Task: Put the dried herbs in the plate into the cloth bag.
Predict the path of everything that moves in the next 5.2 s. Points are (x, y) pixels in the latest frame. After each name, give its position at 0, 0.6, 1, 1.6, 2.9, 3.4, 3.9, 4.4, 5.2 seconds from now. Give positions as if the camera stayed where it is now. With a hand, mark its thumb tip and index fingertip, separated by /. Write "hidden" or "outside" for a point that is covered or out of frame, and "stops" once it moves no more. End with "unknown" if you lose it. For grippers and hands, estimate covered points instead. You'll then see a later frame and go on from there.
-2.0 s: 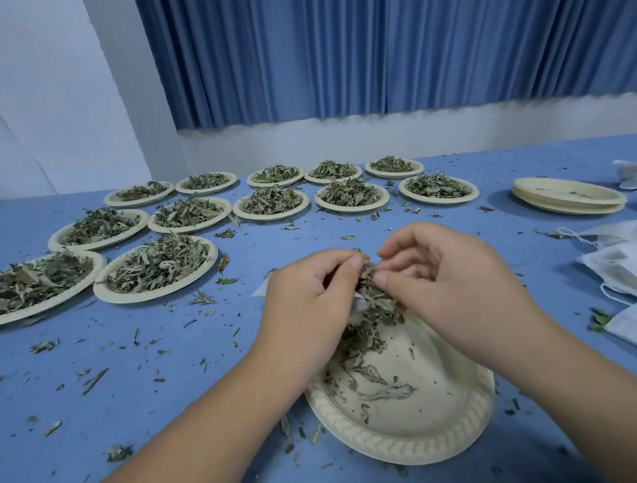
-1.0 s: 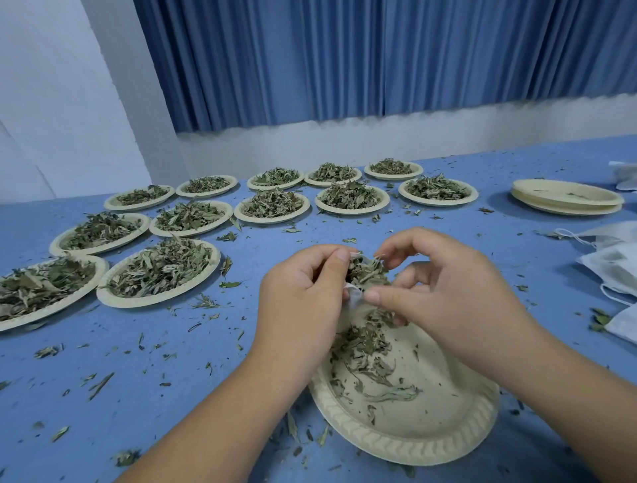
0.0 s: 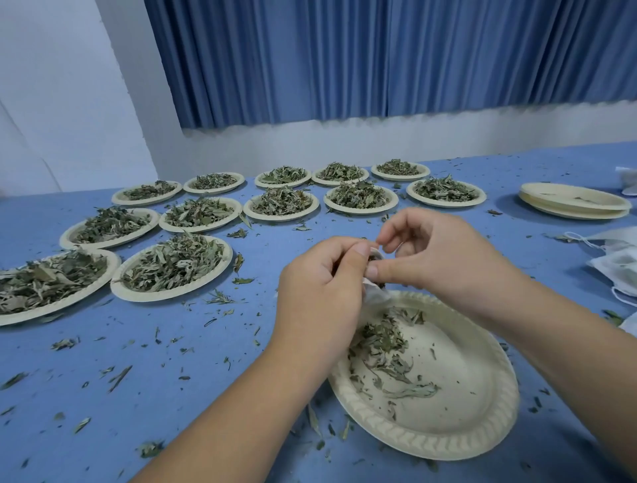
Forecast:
white cloth drawstring bag: (372, 289) (360, 288) (374, 291) (365, 269) (365, 271) (366, 272) (370, 272) (390, 298) (385, 295)
small bunch of dried herbs: (385, 349) (385, 349) (385, 349) (385, 349) (388, 374) (375, 376) (392, 345) (399, 284) (399, 278)
left hand: (362, 243)/(385, 254) (361, 239)/(376, 251) (370, 245)/(389, 256) (339, 233)/(361, 241) (340, 230)/(361, 242) (344, 233)/(364, 244) (347, 234)/(367, 243) (384, 254)/(401, 265) (379, 251)/(399, 261)
right hand: (357, 275)/(375, 246) (351, 269)/(356, 262) (358, 265)/(369, 270) (422, 436)/(371, 309) (399, 407)/(343, 354) (366, 385)/(342, 371) (392, 356)/(378, 356) (399, 296)/(391, 302) (390, 302)/(392, 272)

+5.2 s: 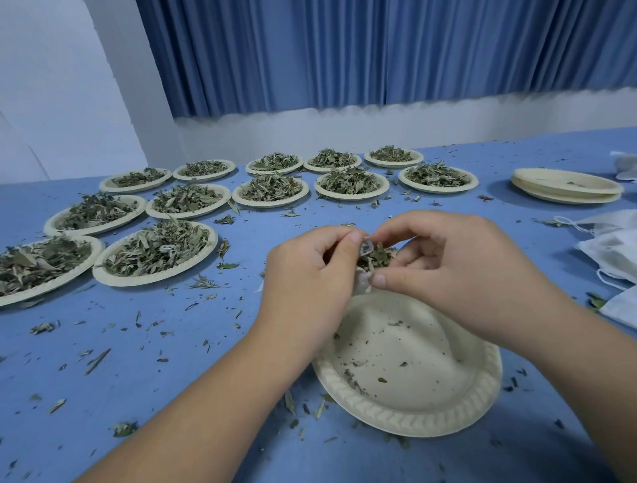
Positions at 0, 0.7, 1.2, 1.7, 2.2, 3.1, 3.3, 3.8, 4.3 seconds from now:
white cloth drawstring bag: (362, 276) (364, 276) (352, 255) (355, 259) (357, 259) (365, 264) (355, 260) (355, 264) (356, 270)
small bunch of dried herbs: (376, 258) (369, 261) (353, 242) (356, 246) (359, 249) (366, 256) (357, 250) (359, 254) hidden
left hand: (357, 231)/(377, 241) (357, 234)/(377, 245) (328, 217)/(352, 225) (334, 221)/(356, 230) (338, 223)/(359, 231) (345, 228)/(366, 236) (335, 222)/(358, 230) (343, 226)/(362, 235) (348, 231)/(367, 240)
right hand: (365, 281)/(368, 251) (378, 260)/(366, 256) (395, 351)/(370, 321) (349, 391)/(325, 368) (356, 375)/(356, 389) (374, 240)/(372, 234) (359, 277)/(365, 222) (362, 273)/(357, 254) (363, 271)/(345, 261)

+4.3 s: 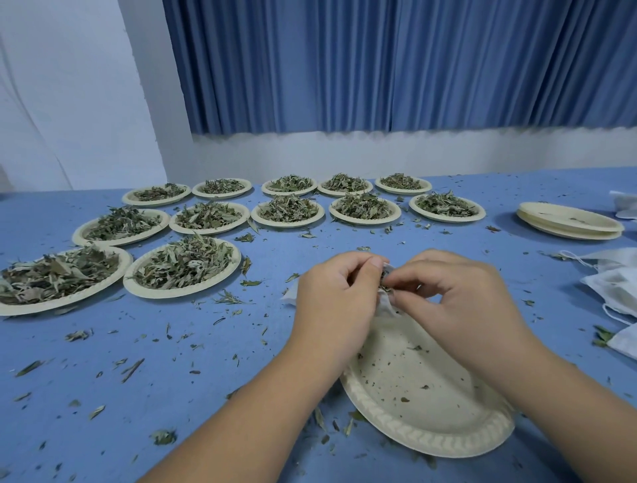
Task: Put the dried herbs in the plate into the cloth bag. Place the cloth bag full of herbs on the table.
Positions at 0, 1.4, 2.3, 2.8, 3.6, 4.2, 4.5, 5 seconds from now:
white cloth drawstring bag: (384, 295) (349, 264) (364, 273) (374, 294) (370, 270) (488, 213) outside outside
left hand: (377, 258)/(395, 267) (325, 232)/(345, 242) (348, 239)/(368, 250) (371, 249)/(392, 259) (366, 239)/(391, 251) (492, 167)/(506, 149) (600, 175)/(609, 177) (586, 278)/(576, 279)
right hand: (389, 296)/(375, 286) (329, 260)/(338, 262) (352, 258)/(357, 263) (360, 283)/(352, 281) (366, 265)/(356, 254) (439, 264)/(432, 219) outside outside

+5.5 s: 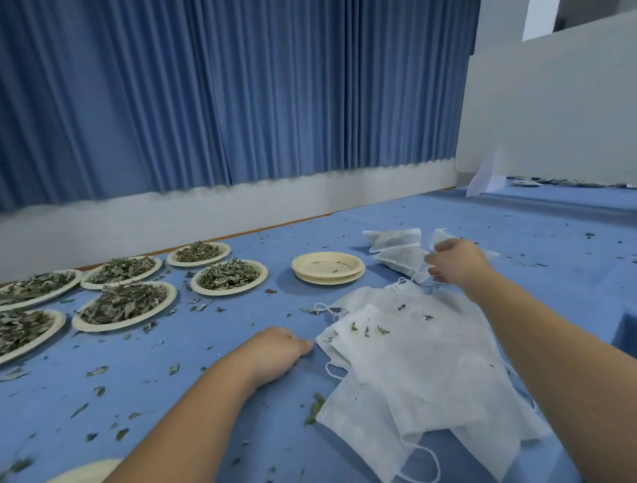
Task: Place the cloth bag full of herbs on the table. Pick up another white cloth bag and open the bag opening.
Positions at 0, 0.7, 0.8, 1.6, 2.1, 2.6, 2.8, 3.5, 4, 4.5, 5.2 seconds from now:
beige paper plate: (90, 473) outside outside (308, 255) (311, 267) (289, 280) stops
white cloth drawstring bag: (403, 354) (403, 354) (403, 354) (403, 354) (403, 354) (403, 354) (391, 360) (379, 338) (152, 368) outside outside
left hand: (310, 340)/(297, 355) outside outside (159, 374)/(177, 372) (159, 379)/(180, 375) (163, 381)/(184, 379) (167, 381)/(186, 381) (167, 383)/(187, 384) outside/(19, 416) outside outside
right hand: (429, 261)/(434, 259) (161, 439)/(171, 453) outside (340, 260)/(340, 264) (344, 261)/(350, 262) (320, 303)/(331, 308) (327, 334)/(341, 322) (345, 298)/(333, 281) (118, 303)/(96, 291) (69, 397)/(66, 392) (67, 402)/(58, 402)

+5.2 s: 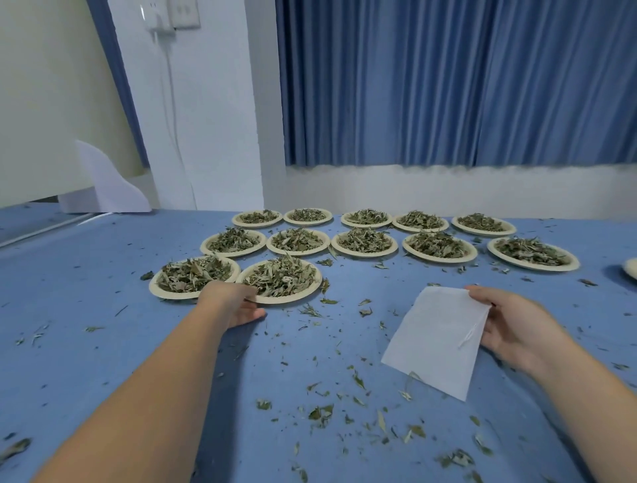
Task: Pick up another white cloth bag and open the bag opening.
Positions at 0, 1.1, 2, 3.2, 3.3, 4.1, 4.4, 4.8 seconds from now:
white cloth drawstring bag: (438, 339) (506, 311) (423, 225) (354, 267) (355, 264) (356, 260) (353, 269) (367, 290)
beige paper plate of dried herbs: (280, 280) (428, 387) (439, 390) stops
left hand: (261, 296)/(255, 299) (375, 369)/(376, 380) (360, 252)/(371, 265) (352, 264)/(354, 272) (354, 261)/(359, 269) (351, 269)/(347, 275) (328, 275)/(333, 265) (343, 276)/(339, 288)
right hand: (465, 293)/(459, 291) (560, 291)/(560, 285) (427, 222)/(425, 216) (351, 268)/(366, 264) (349, 267)/(360, 261) (369, 255)/(361, 254) (372, 273)/(370, 276) (382, 292)/(382, 298)

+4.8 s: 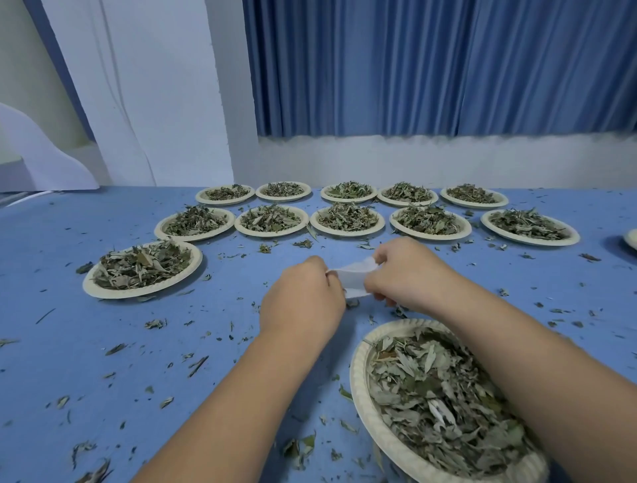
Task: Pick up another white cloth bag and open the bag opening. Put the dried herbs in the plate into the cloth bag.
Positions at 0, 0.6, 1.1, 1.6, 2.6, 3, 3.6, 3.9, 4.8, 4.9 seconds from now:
white cloth drawstring bag: (354, 279) (368, 267) (369, 277) (377, 301) (386, 296) (396, 310) (419, 311) (413, 314) stops
handful of dried herb leaves: hidden (434, 367) (434, 367) (436, 370) (424, 346) (438, 322) (437, 330) (436, 336) (427, 350) (425, 350)
left hand: (325, 264)/(320, 278) (351, 259)/(366, 260) (345, 262)/(351, 275) (358, 277)/(354, 293) (367, 279)/(368, 276) (383, 289)/(383, 294) (406, 299)/(410, 296) (413, 308)/(422, 310) (415, 303)/(430, 313) (413, 304)/(428, 315)
right hand: (372, 281)/(372, 288) (371, 260)/(371, 249) (423, 381)/(408, 321) (407, 391)/(409, 355) (438, 347)/(440, 352) (441, 318)/(435, 321) (442, 317)/(443, 330) (428, 316)/(430, 326) (420, 320)/(429, 319) (419, 320)/(427, 320)

